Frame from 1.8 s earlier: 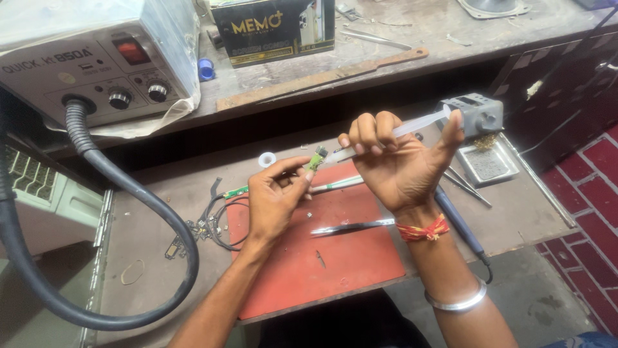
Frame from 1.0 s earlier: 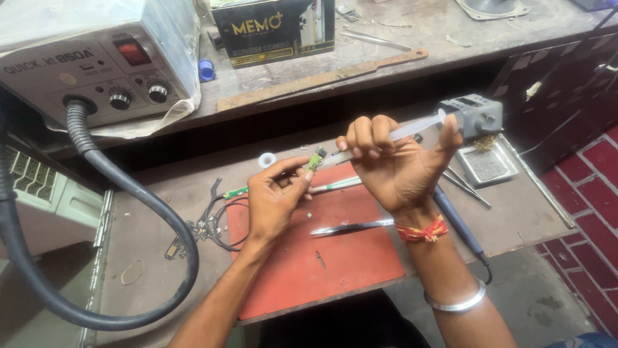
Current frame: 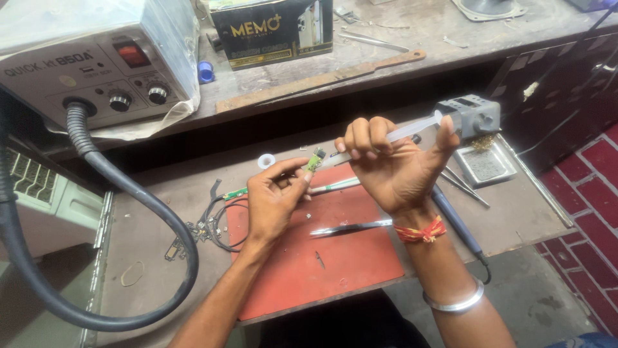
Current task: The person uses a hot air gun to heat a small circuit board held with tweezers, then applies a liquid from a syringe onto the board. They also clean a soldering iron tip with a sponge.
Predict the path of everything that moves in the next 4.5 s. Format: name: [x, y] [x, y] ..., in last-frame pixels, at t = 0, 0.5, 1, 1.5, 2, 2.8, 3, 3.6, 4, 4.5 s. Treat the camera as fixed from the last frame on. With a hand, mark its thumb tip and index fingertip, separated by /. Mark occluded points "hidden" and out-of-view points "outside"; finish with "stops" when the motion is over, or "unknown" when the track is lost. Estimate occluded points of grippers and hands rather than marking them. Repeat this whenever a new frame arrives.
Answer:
translucent syringe: [380, 139] [381, 140] [384, 138] [388, 136] [387, 137] [387, 135] [388, 135] [396, 122] [393, 126] [388, 130]
right hand: [464, 119]/[396, 156] [465, 119]/[397, 157] [466, 117]/[398, 155] [475, 118]/[403, 154] [472, 120]/[400, 155] [473, 117]/[402, 155] [473, 116]/[402, 154] [472, 111]/[406, 139] [406, 112]/[393, 109] [401, 114]/[382, 105]

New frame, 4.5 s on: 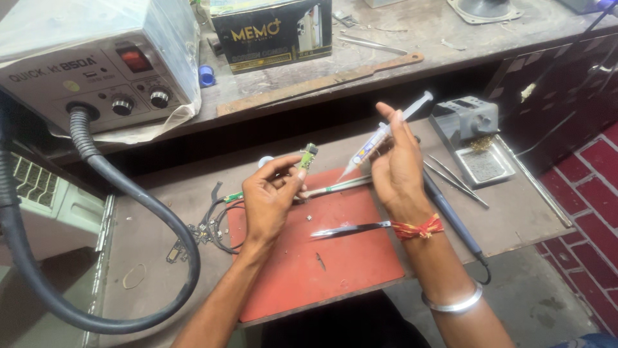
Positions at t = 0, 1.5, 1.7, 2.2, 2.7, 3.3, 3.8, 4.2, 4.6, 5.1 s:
small green circuit board: [307, 158] [303, 156] [303, 155] [304, 156] [305, 157] [314, 160] [322, 165] [331, 162] [341, 162] [354, 162]
translucent syringe: [386, 132] [356, 150] [353, 153] [347, 156] [360, 165] stops
blue soldering iron: [442, 203] [442, 203] [442, 203] [442, 203] [442, 203] [442, 203] [442, 203] [455, 209] [465, 213] [477, 212]
left hand: [302, 174]/[301, 158] [299, 171]/[299, 155] [298, 171]/[298, 155] [300, 172]/[300, 155] [301, 172]/[300, 157] [308, 177]/[307, 160] [317, 181]/[315, 163] [323, 181]/[323, 162] [333, 181]/[335, 162] [345, 180]/[348, 161]
right hand: [399, 116]/[380, 107] [378, 129]/[377, 127] [381, 129]/[375, 131] [362, 137]/[379, 124] [352, 142]/[362, 130] [345, 144]/[350, 127] [357, 152]/[358, 143] [413, 151]/[414, 139] [439, 207]/[449, 192] [456, 207]/[461, 195]

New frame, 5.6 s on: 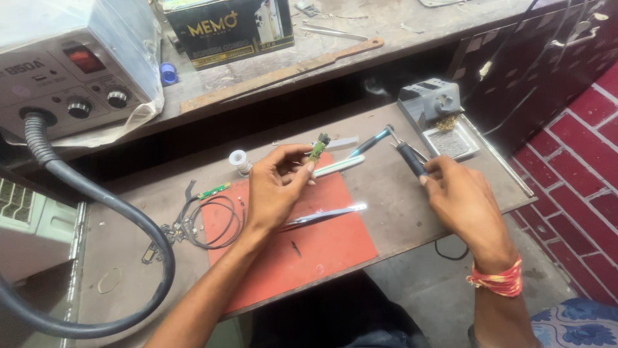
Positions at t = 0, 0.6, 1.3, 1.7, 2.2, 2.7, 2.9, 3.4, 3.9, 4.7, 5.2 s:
small green circuit board: [319, 148] [335, 172] hidden hidden [335, 189] [335, 189] [335, 189] [335, 189] [335, 189] hidden hidden
blue soldering iron: [424, 176] [418, 180] [422, 180] [425, 178] [416, 177] [408, 178] [401, 177] [394, 177] [407, 170] [491, 147] [509, 139]
teal and black screwdriver: [370, 143] [370, 143] [370, 143] [380, 133] [376, 119] [303, 152] [269, 168] [261, 178] stops
left hand: [312, 165]/[313, 148] [320, 180]/[325, 172] [359, 154]/[355, 146] [373, 136]/[368, 134] [375, 125]/[374, 120] [302, 156]/[302, 146] [266, 172]/[267, 160] [254, 180]/[255, 172] [291, 157]/[293, 154] [421, 137]/[413, 100] [421, 126]/[429, 73]
right hand: [425, 178]/[428, 166] [416, 180]/[422, 163] [417, 180]/[426, 163] [422, 178]/[431, 162] [412, 179]/[421, 164] [404, 181]/[413, 164] [398, 179]/[408, 161] [390, 179]/[388, 163] [411, 167]/[400, 148] [469, 131]/[484, 124] [496, 120]/[497, 119]

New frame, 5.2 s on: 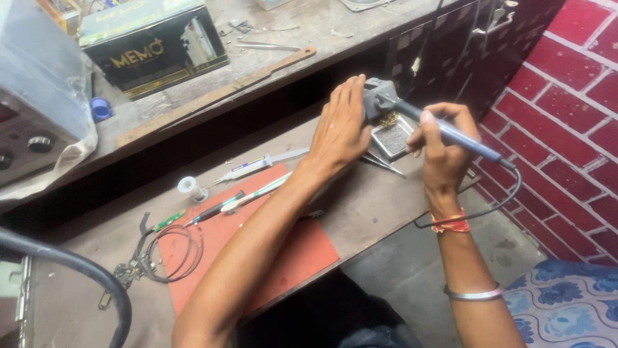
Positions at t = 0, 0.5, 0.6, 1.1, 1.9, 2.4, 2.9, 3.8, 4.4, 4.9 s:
blue soldering iron: [444, 129] [459, 130] [460, 131] [457, 135] [437, 122] [439, 122] [437, 124] [438, 125] [433, 122] [432, 122]
left hand: [365, 127]/[361, 76] [356, 131]/[366, 82] stops
right hand: [427, 113]/[428, 111] [442, 110]/[441, 114] [448, 111]/[443, 115] [447, 118]/[441, 123] [410, 113]/[416, 120] stops

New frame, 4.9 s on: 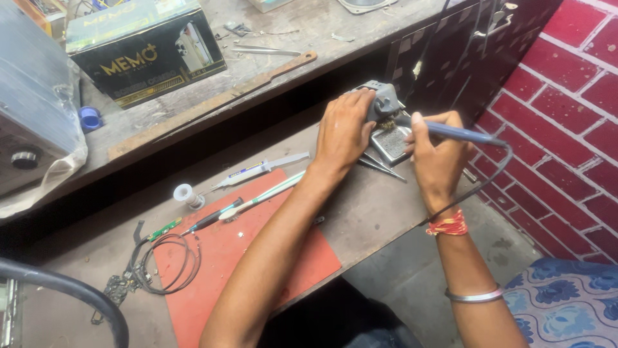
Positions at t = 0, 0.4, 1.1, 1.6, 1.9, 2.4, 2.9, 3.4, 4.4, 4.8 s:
blue soldering iron: [439, 129] [443, 129] [437, 133] [439, 132] [436, 128] [434, 131] [435, 134] [449, 137] [487, 141] [481, 142]
right hand: [417, 117]/[422, 128] [418, 117]/[423, 127] [414, 119]/[418, 129] [418, 119]/[421, 129] [414, 117]/[419, 125] [412, 119]/[417, 127] [415, 120]/[420, 129] [427, 120]/[428, 131] [478, 120]/[472, 128] [468, 126]/[463, 131]

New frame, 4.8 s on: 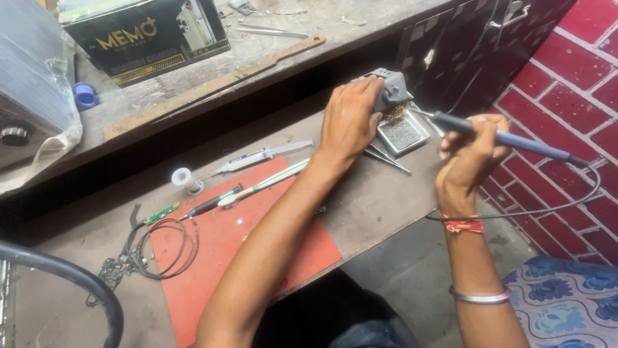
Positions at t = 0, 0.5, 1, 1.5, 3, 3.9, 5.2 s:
blue soldering iron: [495, 136] [475, 141] [435, 136] [434, 137] [442, 137] [448, 141] [473, 146]
right hand: [483, 119]/[477, 124] [456, 125]/[456, 119] [407, 120]/[416, 114] [407, 126]/[413, 119] [417, 131]/[418, 119] [417, 128]/[417, 116] [454, 124]/[459, 121]

